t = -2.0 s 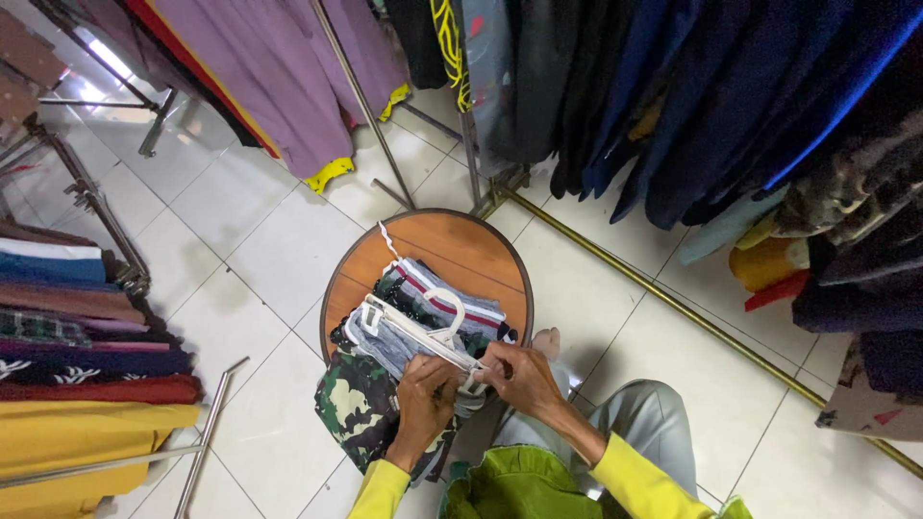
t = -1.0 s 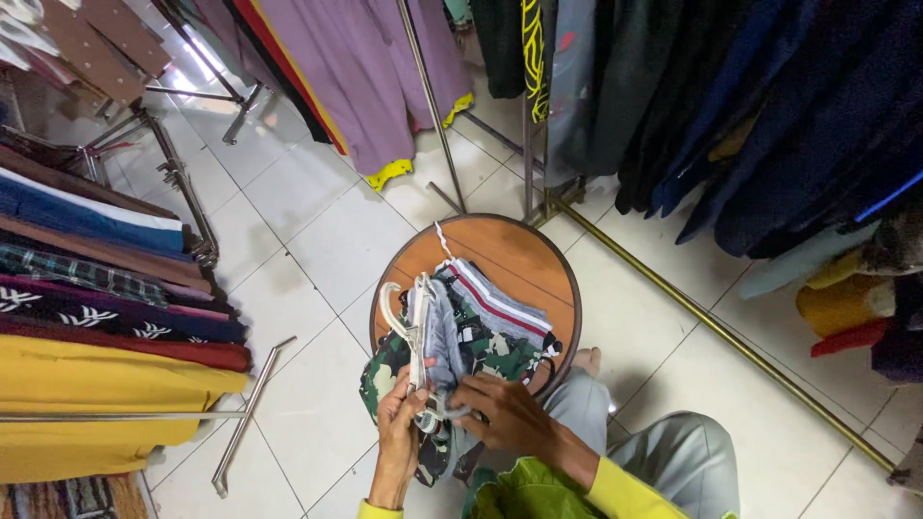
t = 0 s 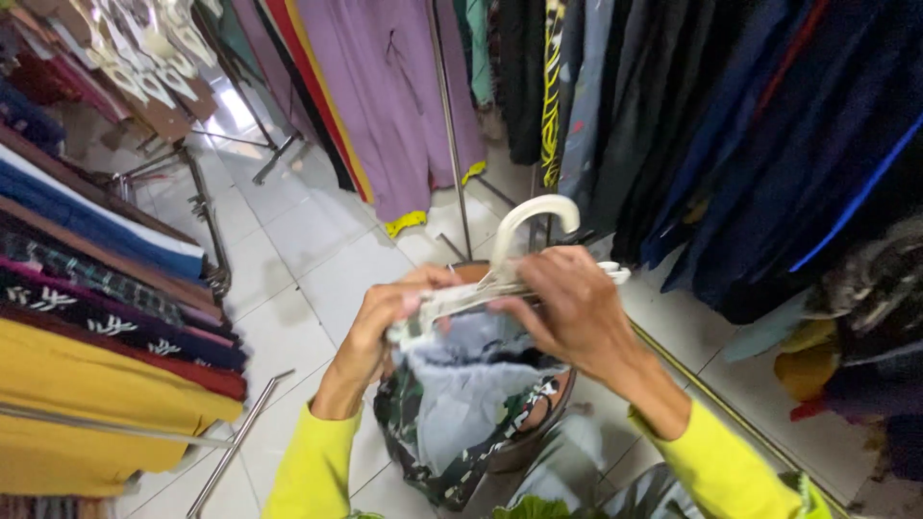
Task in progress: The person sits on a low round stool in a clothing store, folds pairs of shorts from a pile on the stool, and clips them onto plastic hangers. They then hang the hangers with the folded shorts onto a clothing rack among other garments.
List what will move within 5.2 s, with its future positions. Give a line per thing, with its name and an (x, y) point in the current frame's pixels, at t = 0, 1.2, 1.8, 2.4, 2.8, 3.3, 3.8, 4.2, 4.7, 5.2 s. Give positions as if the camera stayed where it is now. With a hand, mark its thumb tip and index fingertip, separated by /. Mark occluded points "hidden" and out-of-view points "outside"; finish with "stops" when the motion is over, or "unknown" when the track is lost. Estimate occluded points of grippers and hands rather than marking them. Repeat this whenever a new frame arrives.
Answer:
white plastic clip hanger: (498, 285) (567, 282) (557, 320) (579, 365) (581, 390) (572, 414) (570, 440) (570, 450) (567, 459) (555, 474)
camouflage and grey shorts bundle: (469, 396) (507, 404) (522, 429) (539, 435) (542, 446) (535, 464) (534, 476) (538, 487) (535, 494) (527, 509)
left hand: (407, 308)/(455, 311) (447, 338)/(441, 326) (450, 370)/(447, 359) (459, 388)/(464, 376) (469, 407)/(479, 392) (460, 422)/(474, 411) (465, 432)/(470, 419) (476, 453)/(470, 441) (452, 447)/(461, 453) (472, 495)/(463, 458)
right hand: (495, 307)/(511, 271) (551, 313)/(602, 300) (524, 341)/(545, 266) (507, 346)/(507, 328) (519, 360)/(520, 352) (519, 385)/(532, 383) (513, 399)/(525, 398) (510, 412)/(524, 413) (508, 431)/(521, 427) (495, 445)/(512, 437)

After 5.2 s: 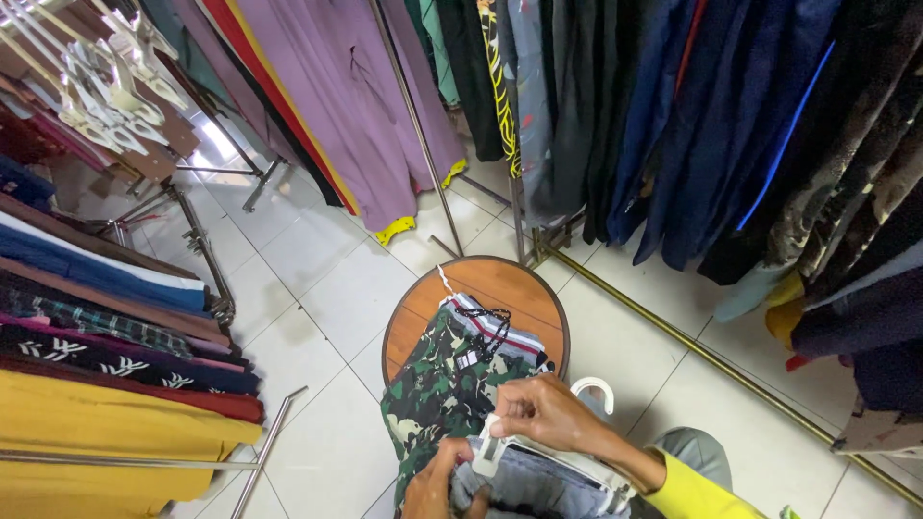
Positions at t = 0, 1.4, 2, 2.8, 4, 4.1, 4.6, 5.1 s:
white plastic clip hanger: (557, 456) (563, 395) (507, 302) (491, 279) (505, 254) (489, 249) (609, 225) (665, 150)
camouflage and grey shorts bundle: (534, 493) (531, 466) (500, 406) (505, 378) (564, 320) (547, 320) (602, 357) (593, 269)
left hand: (480, 487)/(467, 453) (460, 405)/(456, 401) (457, 349)/(431, 320) (420, 334)/(409, 303) (504, 251)/(523, 264) (483, 242)/(497, 269) (601, 240)/(600, 232) (615, 344)/(571, 292)
right hand: (495, 435)/(510, 425) (491, 398)/(508, 396) (496, 377)/(503, 336) (482, 305)/(513, 255) (527, 422)/(520, 378) (550, 407)/(543, 376) (638, 270)/(690, 116) (707, 179)/(709, 110)

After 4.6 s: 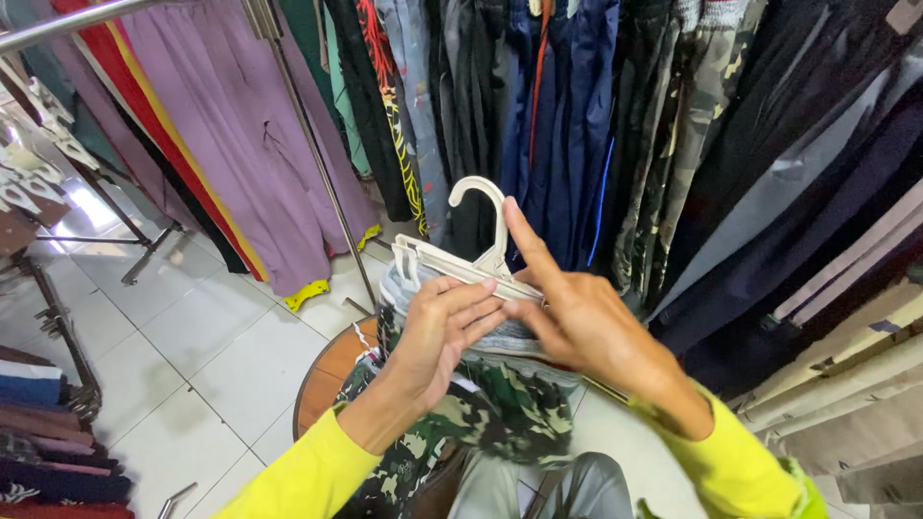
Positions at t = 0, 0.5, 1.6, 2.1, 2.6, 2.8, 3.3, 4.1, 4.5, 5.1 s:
white plastic clip hanger: (487, 271) (522, 218) (511, 210) (565, 203) (601, 199) (594, 195) (611, 199) (600, 202) (617, 232) (679, 203)
camouflage and grey shorts bundle: (490, 375) (488, 311) (481, 289) (525, 304) (528, 326) (545, 325) (540, 332) (533, 270) (564, 332) (591, 336)
left hand: (483, 283)/(485, 278) (516, 378)/(477, 337) (586, 354)/(518, 300) (452, 374)/(455, 363) (438, 289)/(437, 285) (471, 349)/(450, 327) (452, 376)/(439, 373) (523, 353)/(522, 310) (498, 449)/(491, 402) (513, 397)/(502, 386)
right hand: (511, 304)/(527, 196) (549, 237)/(547, 191) (538, 224)/(536, 184) (594, 214)/(592, 176) (631, 221)/(633, 180) (629, 216)/(633, 173) (642, 211)/(649, 167) (607, 238)/(614, 183) (614, 278)/(631, 199) (672, 248)/(700, 157)

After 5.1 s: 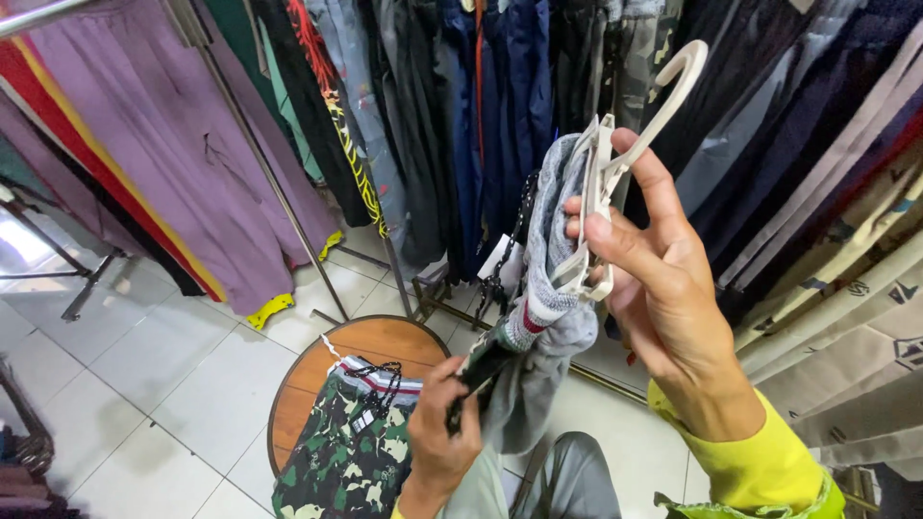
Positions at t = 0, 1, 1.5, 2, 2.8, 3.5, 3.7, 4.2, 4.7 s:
white plastic clip hanger: (598, 187) (616, 163) (617, 253) (728, 241) outside outside outside outside outside
camouflage and grey shorts bundle: (537, 324) (546, 309) (552, 365) (649, 363) (662, 190) (640, 191) (656, 192) (730, 69) (730, 69)
left hand: (473, 392)/(461, 383) (535, 399)/(500, 343) (523, 449)/(487, 420) (499, 394)/(514, 343) (637, 9)/(631, 20) (640, 84)/outside (641, 87)/outside outside outside
right hand: (593, 232)/(616, 141) (599, 215)/(646, 115) (589, 321)/(624, 225) (741, 313)/(735, 196) outside outside outside outside outside

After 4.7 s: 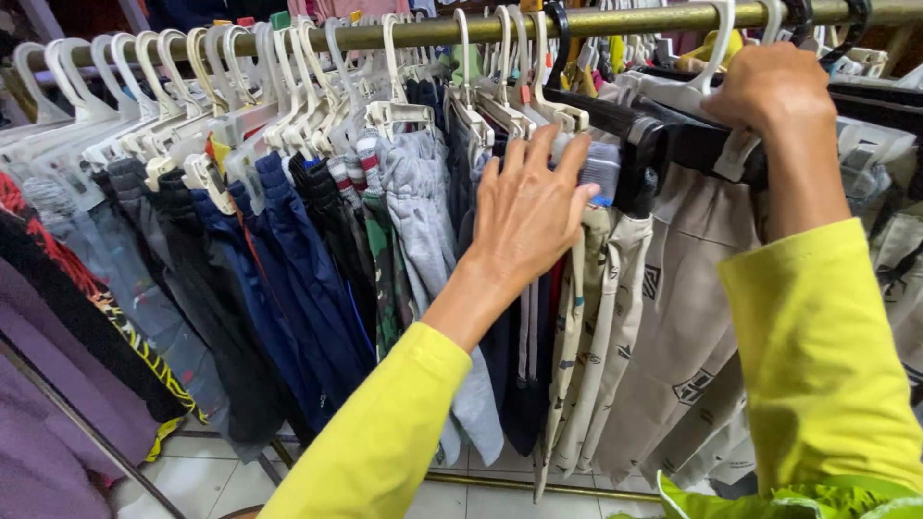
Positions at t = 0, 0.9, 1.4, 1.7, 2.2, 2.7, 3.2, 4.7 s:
white plastic clip hanger: (397, 108) (397, 108) (397, 108) (397, 108) (397, 108) (397, 108) (397, 108) (435, 111)
camouflage and grey shorts bundle: (425, 267) (425, 267) (425, 267) (425, 267) (425, 267) (425, 267) (425, 267) (450, 280)
beige logo pants on clear hanger: (692, 310) (735, 371) stops
cream pants on black hanger: (623, 296) (681, 300) (673, 335) stops
khaki printed pants on hanger: (584, 296) (584, 296) (590, 300) (600, 326) (594, 336) (596, 339) (691, 342) (691, 342)
red pants on hanger: (557, 281) (586, 266) (564, 284) (573, 275) (548, 309) (538, 308) (667, 275) (667, 275)
navy side-striped pants on hanger: (526, 324) (541, 332) (523, 336) (530, 337) (493, 363) (486, 367) (507, 327) (604, 314)
dark grey pants on hanger: (469, 195) (469, 195) (469, 195) (469, 195) (469, 195) (469, 195) (461, 269) (523, 306)
left hand: (598, 191)/(582, 133) (574, 164)/(592, 135) (549, 178)/(556, 134) (550, 168)/(565, 141) (555, 178)/(576, 148) (546, 179)/(571, 147) (475, 174)/(469, 165) (397, 232)/(381, 221)
right hand: (702, 102)/(739, 84) (677, 114)/(651, 92) (581, 123)/(557, 101) (594, 121)/(591, 100) (581, 111)/(602, 96) (615, 113)/(631, 106) (486, 146)/(494, 135) (459, 131)/(482, 112)

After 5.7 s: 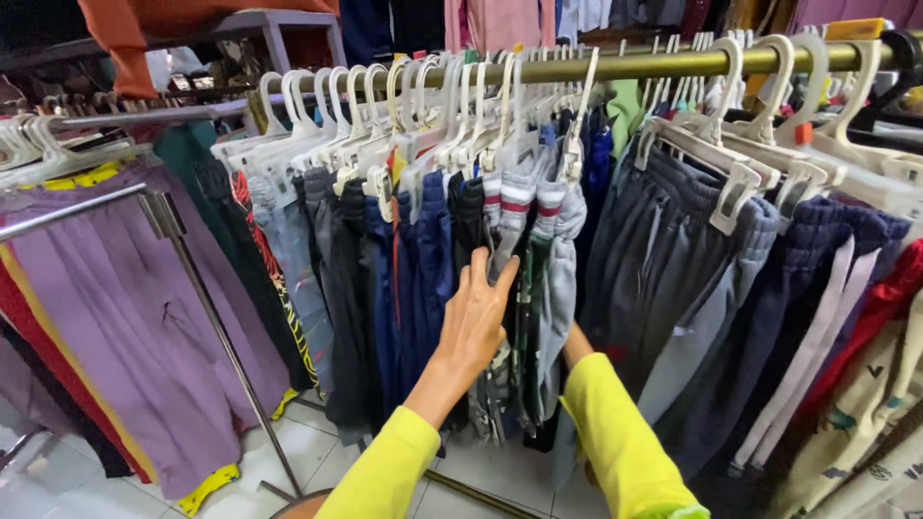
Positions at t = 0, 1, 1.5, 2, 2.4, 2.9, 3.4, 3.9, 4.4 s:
white plastic clip hanger: (573, 144) (555, 136) (506, 148) (530, 154) (530, 154) (530, 154) hidden hidden hidden
camouflage and grey shorts bundle: (548, 296) (555, 313) (534, 311) (552, 340) (552, 340) (552, 340) (552, 340) hidden hidden
dark grey pants on hanger: (671, 281) (671, 281) (671, 281) (659, 336) (701, 286) (701, 286) hidden hidden hidden
left hand: (484, 320)/(509, 256) (508, 168)/(490, 159) (481, 174)/(468, 166) (564, 255)/(558, 239) (544, 268)/(544, 255) (492, 406)/(496, 380) outside outside outside
right hand: (536, 281)/(522, 285) (547, 137)/(553, 108) (515, 133)/(510, 111) (663, 169)/(673, 145) (600, 196)/(611, 185) (511, 360)/(526, 344) (434, 507)/(438, 492) outside outside

